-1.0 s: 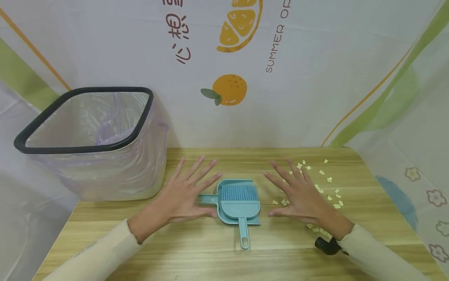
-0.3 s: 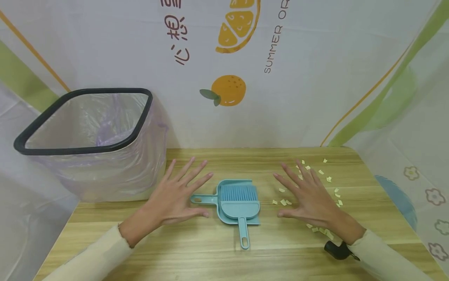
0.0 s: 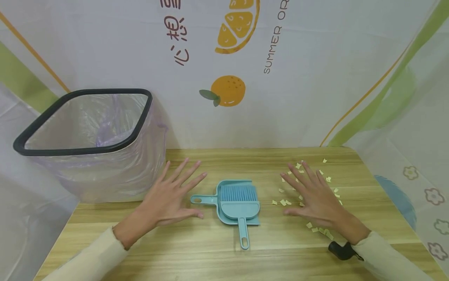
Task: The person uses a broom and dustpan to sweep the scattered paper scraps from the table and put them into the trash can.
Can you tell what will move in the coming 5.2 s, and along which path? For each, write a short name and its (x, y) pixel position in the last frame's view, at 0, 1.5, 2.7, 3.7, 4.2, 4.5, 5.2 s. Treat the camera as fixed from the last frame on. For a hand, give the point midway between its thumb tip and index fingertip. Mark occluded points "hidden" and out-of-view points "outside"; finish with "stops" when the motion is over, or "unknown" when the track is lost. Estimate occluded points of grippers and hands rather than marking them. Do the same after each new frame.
light blue hand broom: (240, 208) (239, 209) (239, 209) (244, 192) (250, 179) (260, 175) (288, 180)
right hand: (278, 193) (239, 219) (235, 222) (239, 197) (248, 182) (259, 174) (286, 176)

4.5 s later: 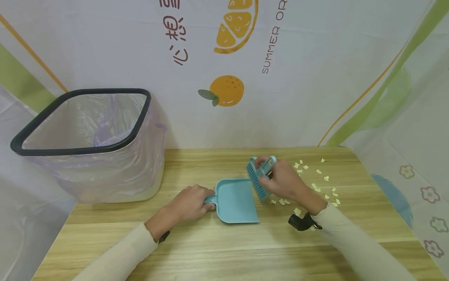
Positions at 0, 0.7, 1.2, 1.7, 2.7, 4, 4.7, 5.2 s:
light blue hand broom: (259, 175) (287, 179) (296, 183) (287, 185) (290, 176) (294, 185) (295, 192) (297, 177)
right hand: (257, 173) (284, 175) (292, 179) (280, 180) (283, 172) (288, 181) (288, 184) (291, 170)

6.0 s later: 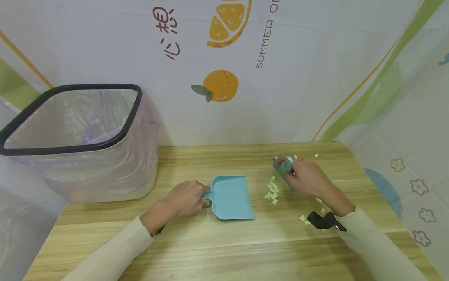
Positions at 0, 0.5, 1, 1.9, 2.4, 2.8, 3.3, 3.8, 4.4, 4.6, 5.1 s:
light blue hand broom: (283, 169) (280, 179) (282, 184) (272, 175) (278, 180) (272, 182) (253, 185) (255, 180) (245, 184) (248, 180) (248, 164)
pale yellow paper scraps: (272, 191) (272, 192) (271, 192) (263, 188) (260, 189) (260, 189) (247, 193) (230, 191) stops
right hand: (277, 170) (274, 177) (274, 176) (265, 173) (268, 175) (262, 176) (247, 179) (250, 173) (241, 178) (244, 174) (242, 165)

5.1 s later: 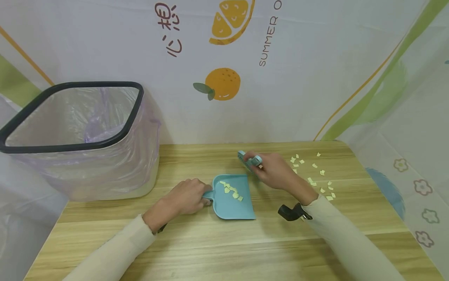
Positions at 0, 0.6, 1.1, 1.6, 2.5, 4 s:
light blue dustpan: (231, 197) (230, 197) (230, 197) (230, 197) (230, 197) (224, 173)
light blue hand broom: (250, 163) (248, 172) (257, 162) (257, 181) (266, 182) (270, 185)
pale yellow paper scraps: (232, 190) (231, 190) (231, 190) (231, 190) (230, 191) (224, 168)
left hand: (206, 201) (206, 200) (206, 200) (205, 200) (206, 201) (193, 184)
right hand: (244, 164) (245, 170) (251, 162) (249, 174) (262, 175) (264, 177)

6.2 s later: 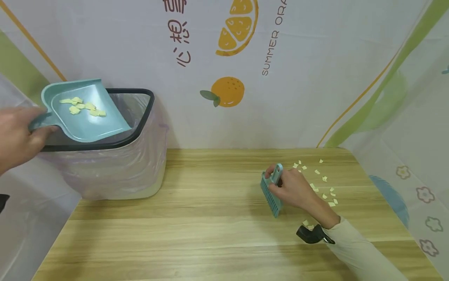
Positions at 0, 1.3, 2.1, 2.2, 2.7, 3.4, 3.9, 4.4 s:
light blue dustpan: (82, 112) (87, 110) (142, 114) (149, 116) (204, 149) (227, 190) (232, 199) (235, 199)
left hand: (44, 119) (49, 125) (96, 137) (105, 138) (164, 162) (199, 192) (207, 198) (211, 199)

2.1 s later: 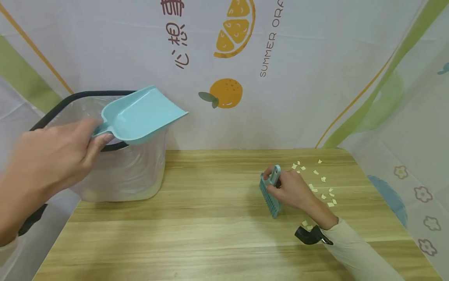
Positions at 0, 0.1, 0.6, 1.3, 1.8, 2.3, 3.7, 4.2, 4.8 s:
light blue dustpan: (140, 116) (148, 118) (202, 150) (226, 191) (231, 200) (234, 200) stops
light blue hand broom: (270, 190) (270, 190) (271, 190) (271, 190) (271, 190) (272, 190) (274, 189) (302, 185) (340, 213)
pale yellow paper scraps: (316, 190) (316, 190) (316, 190) (316, 190) (316, 190) (316, 190) (316, 190) (316, 190) (316, 199)
left hand: (95, 139) (104, 140) (163, 163) (198, 193) (206, 200) (210, 200) stops
right hand: (265, 182) (265, 182) (264, 183) (265, 183) (266, 183) (267, 183) (270, 182) (297, 175) (336, 202)

